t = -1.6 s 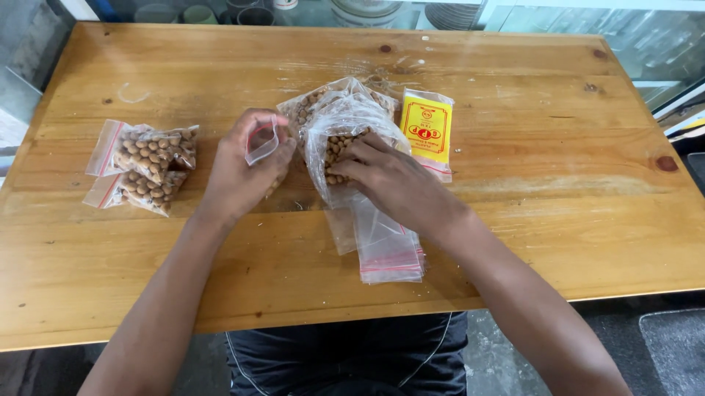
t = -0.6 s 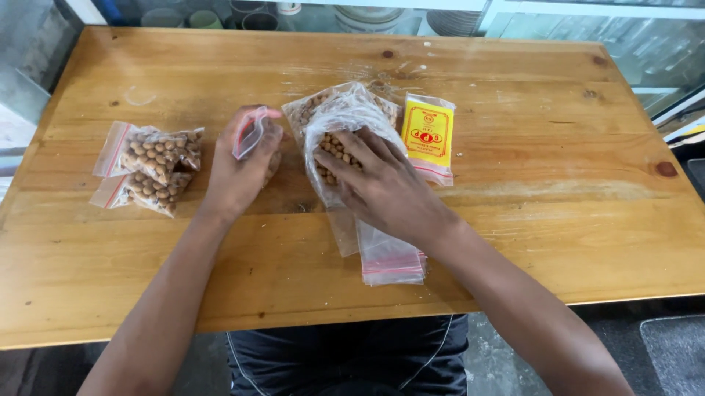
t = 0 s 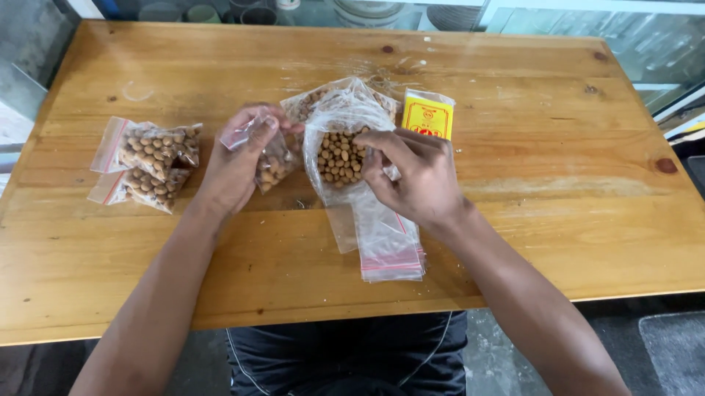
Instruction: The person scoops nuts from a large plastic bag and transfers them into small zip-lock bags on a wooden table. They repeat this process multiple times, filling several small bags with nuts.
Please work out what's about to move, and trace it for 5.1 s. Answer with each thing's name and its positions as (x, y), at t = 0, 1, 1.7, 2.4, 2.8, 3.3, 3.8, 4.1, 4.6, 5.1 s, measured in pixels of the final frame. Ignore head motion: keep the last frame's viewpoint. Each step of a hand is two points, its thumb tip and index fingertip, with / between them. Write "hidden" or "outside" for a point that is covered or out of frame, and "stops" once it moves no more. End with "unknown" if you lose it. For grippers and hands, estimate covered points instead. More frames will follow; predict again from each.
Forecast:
left hand: (280, 117)/(284, 119) (303, 151)/(283, 112) (296, 148)/(287, 117) (295, 146)/(289, 118) (299, 147)/(294, 121) (294, 145)/(290, 127) (292, 144)/(290, 124) (290, 145)/(290, 127) (302, 148)/(295, 128) (312, 157)/(298, 129)
right hand: (375, 151)/(355, 146) (351, 179)/(328, 161) (355, 179)/(358, 183) (372, 157)/(346, 128) (330, 184)/(314, 161) (349, 157)/(332, 143) (343, 157)/(334, 145) (368, 157)/(343, 136) (339, 148)/(336, 134) (322, 159)/(324, 139)

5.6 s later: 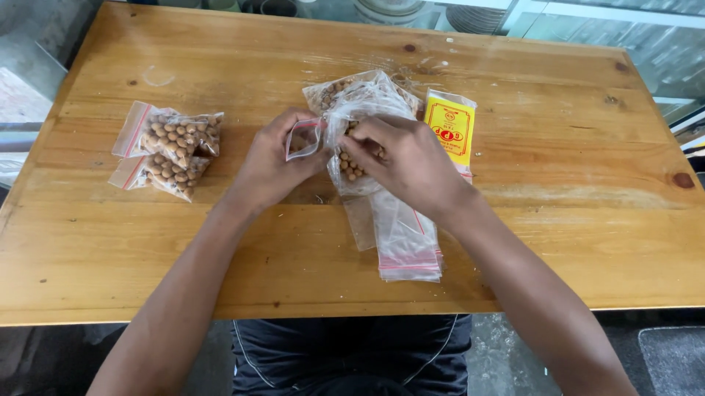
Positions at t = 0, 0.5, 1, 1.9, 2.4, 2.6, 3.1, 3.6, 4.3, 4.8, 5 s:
small clear zip-lock bag with nuts: (304, 141) (294, 138) (287, 139) (284, 139) (282, 137) (282, 138) (281, 134) (282, 134) (287, 141) (286, 140) (279, 133)
left hand: (333, 156)/(325, 123) (315, 138)/(310, 119) (312, 137)/(311, 118) (306, 134)/(309, 125) (305, 133)/(306, 125) (305, 121)/(308, 125) (313, 142)/(308, 127) (312, 139)/(308, 125) (317, 135)/(313, 123) (313, 129)/(309, 120) (310, 129)/(307, 121)
right hand: (344, 146)/(353, 144) (353, 186)/(352, 184) (352, 171)/(346, 159) (348, 166)/(341, 140) (370, 147)/(358, 142) (365, 136)/(382, 161) (362, 160)/(346, 162) (378, 162)/(354, 152) (343, 144)/(350, 137) (378, 144)/(353, 134) (380, 149)/(372, 156)

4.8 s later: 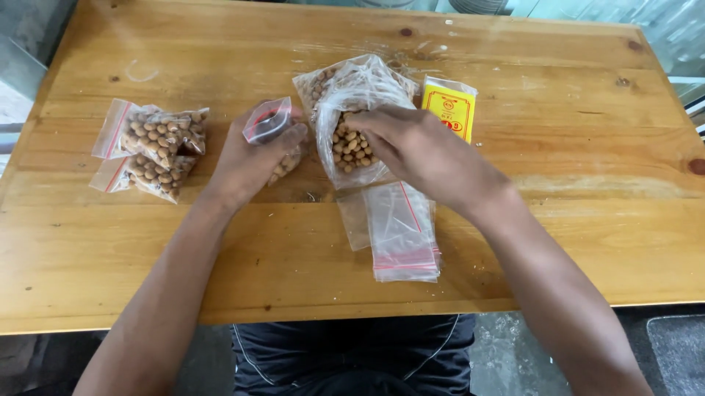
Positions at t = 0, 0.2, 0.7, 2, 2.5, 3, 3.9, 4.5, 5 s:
small clear zip-lock bag with nuts: (274, 136) (267, 129) (275, 136) (287, 136) (281, 131) (284, 134) (289, 136) (303, 148) (298, 144)
left hand: (302, 123)/(298, 113) (300, 124)/(296, 114) (310, 129)/(304, 120) (319, 139)/(316, 118) (309, 128)/(310, 117) (308, 130)/(310, 118) (318, 137)/(319, 118) (340, 168)/(333, 141) (331, 158)/(328, 134)
right hand: (370, 139)/(343, 129) (373, 144)/(365, 152) (355, 146)/(341, 129) (369, 122)/(360, 131) (363, 145)/(345, 131) (378, 141)/(357, 135) (369, 134)/(348, 131) (346, 136)/(336, 135) (361, 131)/(361, 139)

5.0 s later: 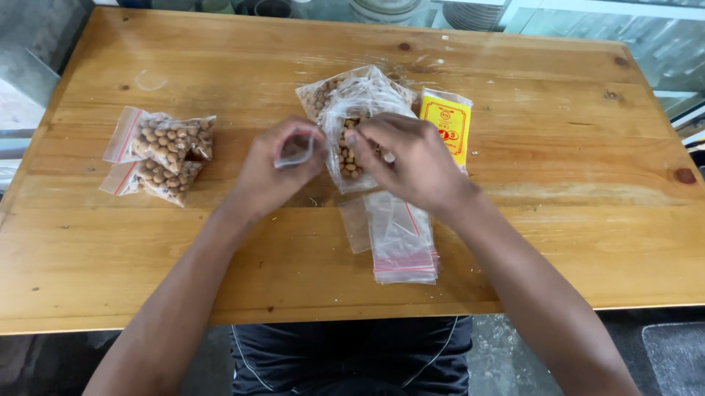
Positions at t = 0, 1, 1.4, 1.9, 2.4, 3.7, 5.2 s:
small clear zip-lock bag with nuts: (295, 152) (284, 145) (284, 143) (286, 146) (307, 163) (284, 144) (283, 145)
left hand: (327, 165)/(324, 143) (311, 142)/(312, 128) (310, 144)/(312, 130) (314, 145)/(318, 133) (333, 180)/(324, 155) (310, 140)/(315, 130) (308, 141)/(312, 133)
right hand: (355, 139)/(356, 147) (364, 147)/(341, 143) (355, 157)/(344, 148) (352, 146)/(348, 146) (317, 172)/(312, 158) (367, 148)/(352, 142) (358, 150)/(341, 142)

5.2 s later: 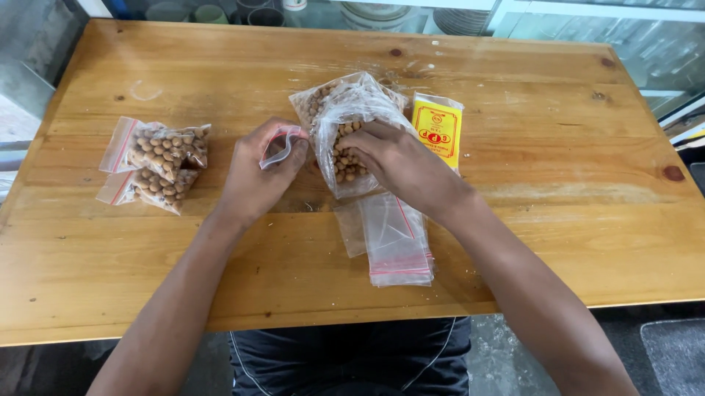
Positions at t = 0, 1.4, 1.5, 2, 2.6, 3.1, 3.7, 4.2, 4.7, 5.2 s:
small clear zip-lock bag with nuts: (280, 150) (302, 162) (306, 165) (292, 162) (284, 152) (288, 153) (306, 173) (269, 154) (276, 158) (296, 191)
left hand: (304, 145)/(309, 138) (329, 177)/(318, 151) (327, 178)/(321, 152) (323, 171)/(322, 150) (311, 151)/(313, 135) (322, 161)/(313, 137) (333, 187)/(319, 165) (292, 134)/(293, 120) (301, 162)/(309, 166) (314, 226)/(339, 169)
right hand: (354, 153)/(337, 146) (340, 165)/(333, 151) (345, 170)/(338, 155) (344, 151)/(339, 155) (362, 146)/(342, 134) (358, 161)/(356, 156) (314, 175)/(301, 144) (340, 158)/(333, 158) (336, 161)/(311, 140) (324, 195)/(305, 175)

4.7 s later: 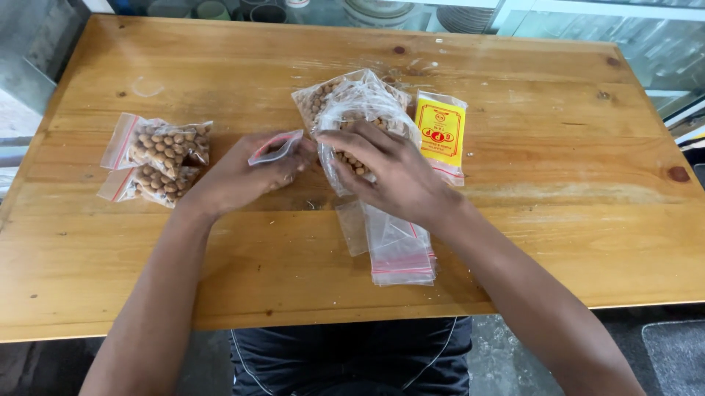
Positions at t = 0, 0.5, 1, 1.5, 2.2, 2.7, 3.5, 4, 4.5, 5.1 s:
small clear zip-lock bag with nuts: (279, 155) (299, 188) (294, 206) (303, 187) (302, 193) (278, 142) (291, 160) stops
left hand: (304, 158)/(312, 163) (316, 224)/(342, 167) (319, 200)/(330, 209) (322, 219)/(339, 188) (309, 229)/(336, 189) (306, 179)/(309, 127) (320, 174)/(312, 142) (313, 168)/(310, 144) (318, 175)/(317, 143) (311, 160)/(304, 144)
right hand: (339, 158)/(315, 137) (327, 192)/(308, 171) (317, 210)/(312, 216) (314, 209)/(309, 192) (318, 203)/(302, 193) (368, 139)/(352, 137) (349, 177)/(349, 169) (359, 148)/(346, 146) (355, 167)/(354, 156) (357, 164)/(356, 162)

